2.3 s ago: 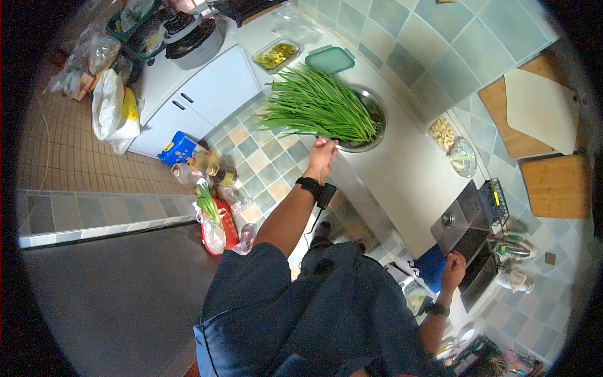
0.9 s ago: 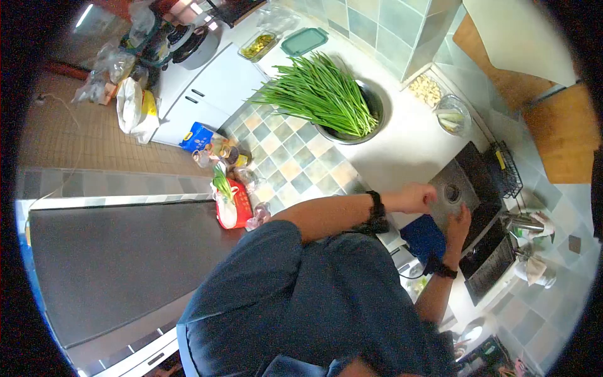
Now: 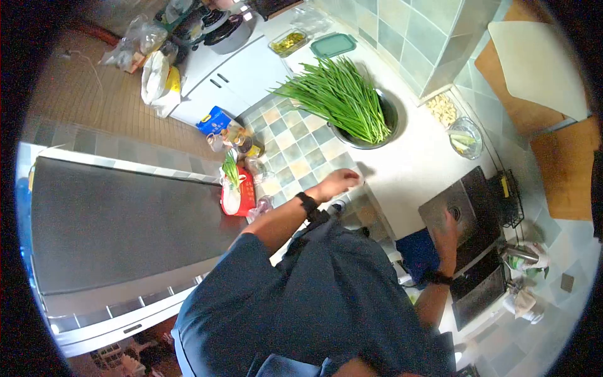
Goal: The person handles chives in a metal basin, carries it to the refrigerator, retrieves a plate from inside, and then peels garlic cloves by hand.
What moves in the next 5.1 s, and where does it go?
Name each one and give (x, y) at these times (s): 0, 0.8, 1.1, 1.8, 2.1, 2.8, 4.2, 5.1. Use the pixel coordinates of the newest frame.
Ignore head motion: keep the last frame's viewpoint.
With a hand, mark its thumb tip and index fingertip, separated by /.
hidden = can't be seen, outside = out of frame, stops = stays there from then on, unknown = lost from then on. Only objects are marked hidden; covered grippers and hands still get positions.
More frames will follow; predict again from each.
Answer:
bunch of green chives: (337, 98) (337, 98) (337, 98) (337, 98) (348, 107) (338, 114) (342, 126) (360, 118)
round metal basin: (364, 117) (364, 117) (364, 117) (364, 117) (364, 117) (378, 135) (376, 143) (376, 147)
left hand: (358, 182)/(358, 179) (298, 145)/(302, 144) (321, 157)/(323, 159) (347, 157)/(349, 154) (325, 143)/(325, 143) (337, 134)/(336, 133) (328, 113)/(332, 106) (327, 111)/(329, 103)
right hand: (434, 227)/(447, 211) (401, 170)/(407, 170) (431, 198)/(434, 204) (396, 160)/(419, 142) (355, 121)/(381, 94) (355, 122)/(360, 103) (354, 114)/(351, 106) (373, 112)/(379, 108)

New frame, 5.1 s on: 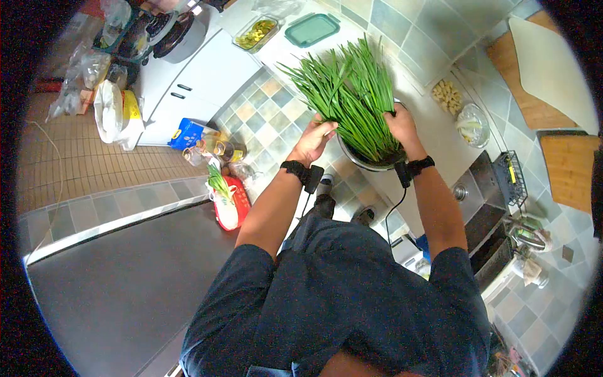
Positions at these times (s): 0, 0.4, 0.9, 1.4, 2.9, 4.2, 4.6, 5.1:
bunch of green chives: (349, 102) (346, 97) (349, 97) (352, 101) (338, 127) (303, 199) (238, 268) (221, 313)
round metal basin: (373, 134) (379, 134) (378, 134) (379, 134) (385, 168) (363, 249) (283, 307) (249, 336)
left hand: (335, 124)/(333, 112) (351, 132)/(348, 117) (344, 125)/(340, 115) (346, 139)/(343, 130) (343, 187)/(342, 184) (313, 266)/(310, 264) (266, 316)/(264, 311) (251, 343)/(247, 337)
right hand: (384, 114)/(388, 107) (376, 136)/(379, 113) (373, 141)/(372, 120) (399, 148)/(404, 129) (478, 228)/(481, 220) (468, 225)/(476, 215) (410, 244)/(415, 242) (302, 307)/(295, 297)

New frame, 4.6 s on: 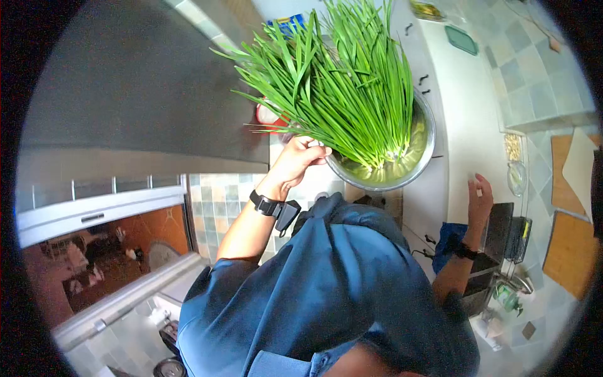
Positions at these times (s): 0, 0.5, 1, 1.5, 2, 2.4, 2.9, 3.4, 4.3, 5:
bunch of green chives: (339, 90) (226, 147) (196, 202) (178, 239) (166, 284) (144, 289) (133, 283) (119, 270) (116, 248) (122, 239)
round metal basin: (379, 137) (268, 172) (237, 204) (210, 231) (183, 279) (152, 281) (139, 275) (125, 265) (122, 247) (130, 250)
steel refrigerator door: (141, 160) (141, 160) (141, 160) (141, 160) (141, 160) (141, 160) (141, 160) (125, 142) (121, 142) (127, 235)
left hand: (328, 150)/(329, 143) (239, 198)/(241, 189) (225, 241)/(225, 232) (211, 272)/(211, 264) (191, 305)/(192, 299) (163, 302)/(163, 300) (148, 297)/(149, 295) (131, 287)/(132, 282) (126, 264)/(127, 261) (132, 262)/(133, 258)
right hand: (473, 183)/(474, 185) (369, 170)/(371, 154) (332, 163)/(335, 162) (291, 165)/(294, 158) (258, 209)/(251, 201) (193, 230)/(194, 223) (124, 234)/(120, 229) (118, 209)/(113, 201) (123, 211)/(121, 205) (150, 293)/(149, 294)

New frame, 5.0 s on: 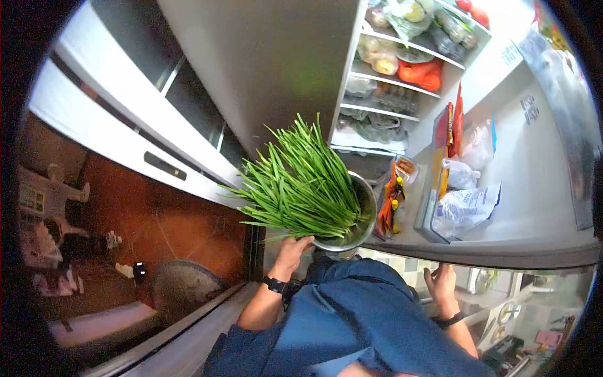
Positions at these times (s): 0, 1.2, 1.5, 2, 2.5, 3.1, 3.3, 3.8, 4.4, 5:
bunch of green chives: (300, 187) (314, 177) (316, 176) (318, 176) (321, 181) (320, 181) (319, 181) (319, 179) (310, 180) (299, 176)
round metal basin: (337, 210) (349, 193) (349, 191) (350, 191) (349, 192) (349, 193) (349, 193) (350, 193) (345, 190) (337, 170)
steel refrigerator door: (504, 165) (486, 182) (485, 181) (478, 183) (472, 177) (467, 172) (467, 168) (467, 158) (474, 129) (465, 84)
left hand: (311, 238)/(311, 231) (326, 219)/(326, 213) (326, 216)/(326, 211) (326, 216)/(327, 211) (326, 218)/(327, 214) (327, 218)/(328, 215) (326, 218)/(328, 216) (328, 220)/(329, 215) (334, 220)/(333, 216) (341, 202)/(337, 200)
right hand: (428, 271)/(438, 268) (444, 264)/(457, 252) (443, 259)/(453, 248) (448, 253)/(460, 243) (457, 243)/(465, 235) (458, 238)/(467, 229) (458, 239)/(467, 230) (456, 238)/(466, 232) (461, 225)/(464, 214) (451, 148)/(442, 139)

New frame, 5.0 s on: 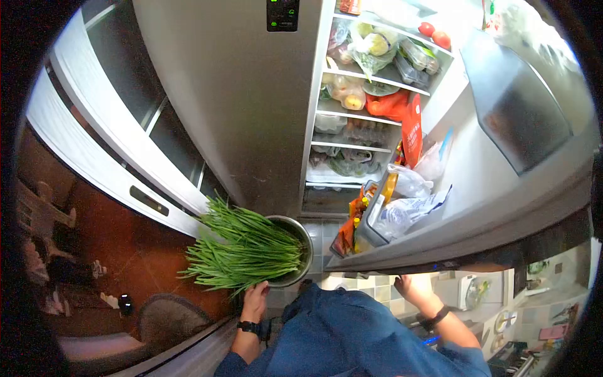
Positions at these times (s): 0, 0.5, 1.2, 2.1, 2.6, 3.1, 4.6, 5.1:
bunch of green chives: (240, 251) (234, 254) (235, 252) (243, 241) (260, 233) (251, 235) (228, 216) (215, 225)
round metal basin: (278, 251) (269, 253) (270, 249) (278, 244) (296, 240) (288, 243) (260, 214) (248, 225)
steel refrigerator door: (485, 198) (475, 159) (480, 150) (495, 164) (507, 174) (534, 168) stops
white plate of food: (400, 14) (400, 14) (400, 14) (400, 14) (400, 14) (400, 14) outside (415, 20)
left hand: (265, 283)/(264, 279) (259, 287)/(258, 284) (260, 284)/(259, 281) (265, 276)/(263, 270) (278, 271)/(278, 264) (271, 274)/(271, 268) (250, 253)/(250, 249) (234, 259)/(234, 253)
right hand: (399, 281)/(398, 266) (377, 259)/(379, 251) (375, 259)/(377, 251) (410, 293)/(420, 279) (441, 287)/(453, 270) (405, 300)/(406, 294) outside (454, 31)/(450, 43)

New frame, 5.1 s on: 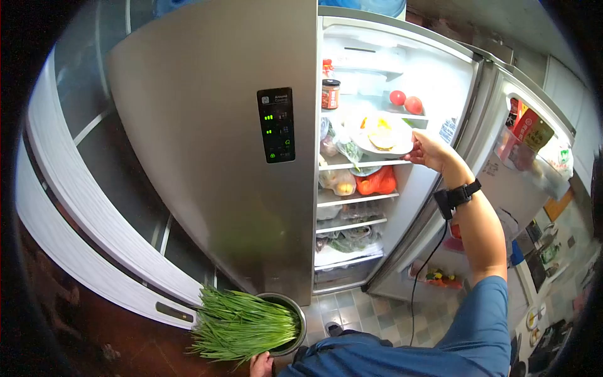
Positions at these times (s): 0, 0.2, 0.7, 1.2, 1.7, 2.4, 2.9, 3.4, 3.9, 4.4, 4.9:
bunch of green chives: (243, 326) (243, 325) (246, 327) (246, 331) (248, 330) (320, 322) (362, 314) (362, 323) (340, 327) (328, 336) (334, 337)
round metal basin: (274, 324) (274, 325) (277, 323) (276, 327) (280, 328) (349, 318) (393, 306) (394, 311) (372, 312) (353, 316) (358, 316)
steel refrigerator door: (504, 198) (504, 198) (504, 198) (504, 198) (504, 198) (504, 198) (485, 200) (480, 205) (473, 205) (458, 189) (390, 159)
white plate of food: (381, 135) (385, 146) (381, 105) (369, 99) (371, 95) (371, 95) hidden hidden hidden hidden hidden
left hand: (266, 354)/(264, 349) (266, 355)/(266, 351) (271, 353)/(270, 347) (277, 354)/(276, 350) (278, 362)/(276, 357) (342, 351)/(339, 344) (386, 340)/(386, 337) (389, 344)/(390, 341) (374, 343)/(373, 341) (368, 342)/(365, 342) (374, 342)/(371, 342)
right hand: (409, 130)/(408, 142) (415, 143)/(411, 152) (407, 104)/(401, 115) (387, 94)/(378, 98) (403, 210)/(394, 205) (523, 268)/(517, 266) (526, 231)/(518, 227) (517, 232)/(507, 230) (497, 256)/(493, 253) (456, 257)/(453, 252) (375, 216)/(377, 217)

